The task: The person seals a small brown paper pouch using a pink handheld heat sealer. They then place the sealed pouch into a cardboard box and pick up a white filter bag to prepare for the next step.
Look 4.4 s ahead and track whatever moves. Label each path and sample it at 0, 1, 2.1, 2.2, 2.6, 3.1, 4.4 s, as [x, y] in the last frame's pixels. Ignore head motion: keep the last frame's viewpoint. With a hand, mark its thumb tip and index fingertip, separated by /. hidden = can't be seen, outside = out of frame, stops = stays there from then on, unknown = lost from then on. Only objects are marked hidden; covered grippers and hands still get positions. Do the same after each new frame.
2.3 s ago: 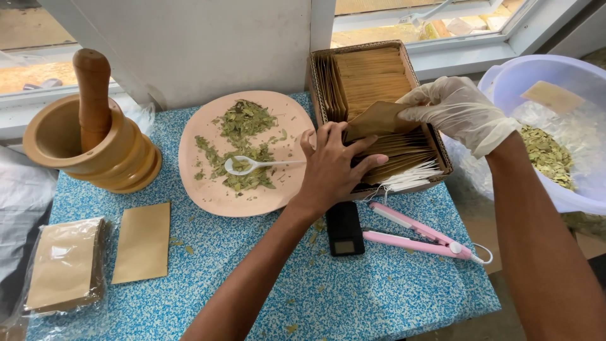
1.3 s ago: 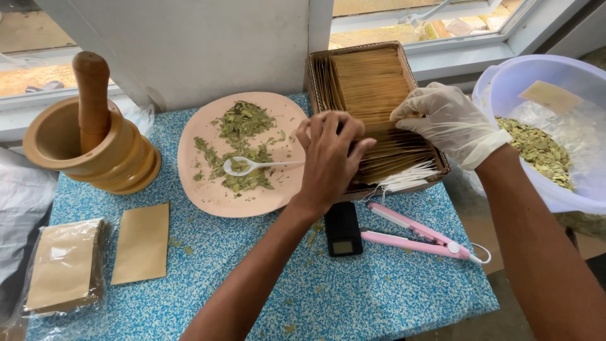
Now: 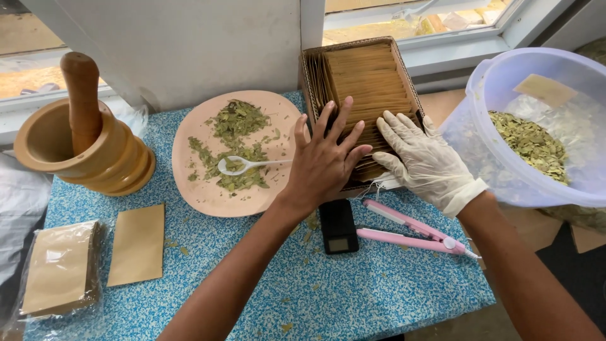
left hand: [370, 150]/[362, 125] [378, 170]/[385, 156] [361, 163]/[378, 151] [361, 164]/[378, 151] [363, 163]/[379, 153] [363, 164]/[378, 151] [268, 182]/[264, 189]
right hand: [378, 157]/[377, 121] [417, 161]/[414, 165] [424, 152]/[427, 158] [424, 152]/[425, 154] [424, 154]/[423, 151] [420, 157]/[421, 159] [281, 157]/[291, 124]

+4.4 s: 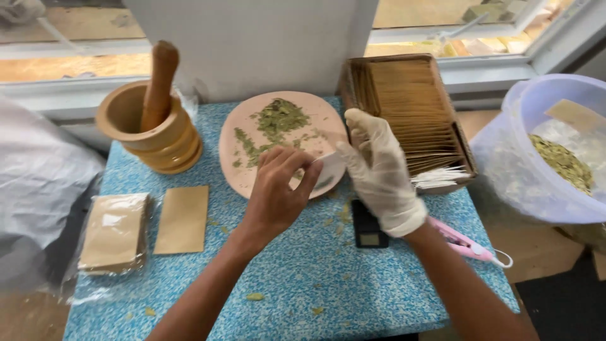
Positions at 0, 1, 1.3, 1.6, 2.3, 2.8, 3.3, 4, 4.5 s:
white filter bag: [326, 170] [284, 201] [287, 208] [292, 209] [287, 204] [285, 206] [275, 199] [292, 207] [292, 204]
left hand: [321, 164]/[315, 171] [274, 188]/[275, 185] [274, 192]/[276, 192] [277, 192]/[278, 195] [271, 191]/[274, 175] [276, 196]/[278, 193] [262, 186]/[265, 180] [279, 197]/[287, 185] [280, 194]/[279, 195]
right hand: [336, 142]/[349, 113] [284, 200]/[288, 177] [289, 198]/[293, 194] [289, 197]/[294, 194] [288, 192]/[293, 194] [287, 187]/[288, 185] [311, 181]/[312, 166] [270, 203]/[272, 180] [282, 197]/[288, 171]

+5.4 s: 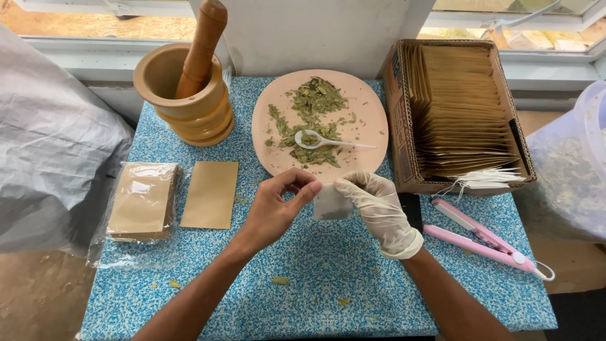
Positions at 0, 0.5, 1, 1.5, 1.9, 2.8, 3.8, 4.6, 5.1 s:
white filter bag: [330, 201] [322, 202] [325, 200] [325, 196] [332, 191] [324, 205] [330, 192] [329, 188] [327, 195]
right hand: [333, 183]/[336, 187] [325, 193]/[331, 185] [329, 187]/[335, 183] [325, 185]/[327, 177] [344, 174]/[339, 171] [327, 184]/[328, 180] [332, 181]/[332, 178] [332, 178]/[334, 175] [336, 177]/[337, 173]

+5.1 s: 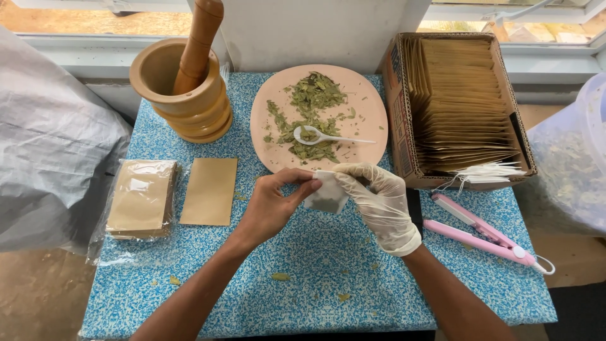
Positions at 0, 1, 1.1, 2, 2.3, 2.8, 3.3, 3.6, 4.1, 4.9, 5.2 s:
white filter bag: [326, 191] [328, 188] [327, 189] [328, 189] [328, 188] [332, 185] [332, 186] [332, 186] [331, 176] [341, 182] [338, 177]
right hand: [335, 173]/[336, 169] [334, 173]/[335, 170] [334, 173]/[335, 169] [335, 173]/[335, 169] [338, 172]/[339, 166] [340, 169]/[342, 165] [340, 167]/[342, 164] [339, 170]/[341, 166] [345, 164]/[352, 149] [456, 246]/[473, 208] [464, 256]/[478, 215]

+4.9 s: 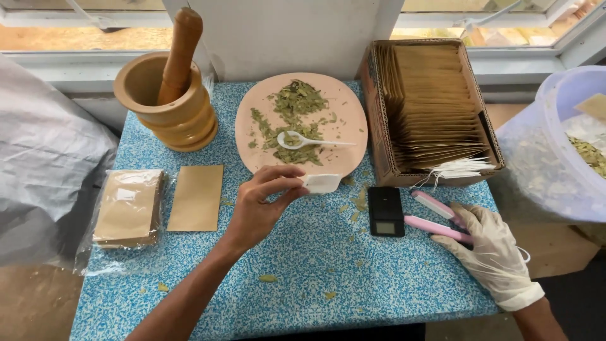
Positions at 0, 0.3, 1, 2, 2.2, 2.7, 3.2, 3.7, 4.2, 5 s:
white filter bag: [321, 184] [318, 179] [310, 185] [327, 192] [325, 192] [326, 194] [326, 194] [326, 195] [318, 203] [318, 202]
pink handheld heat sealer: [454, 225] [459, 232] [352, 180] [347, 194] stops
right hand: [438, 242]/[451, 204] [444, 250]/[455, 211] [338, 194]/[333, 147] [329, 207]/[340, 178] [329, 206]/[340, 179] [330, 204]/[339, 178] [330, 204]/[340, 180] stops

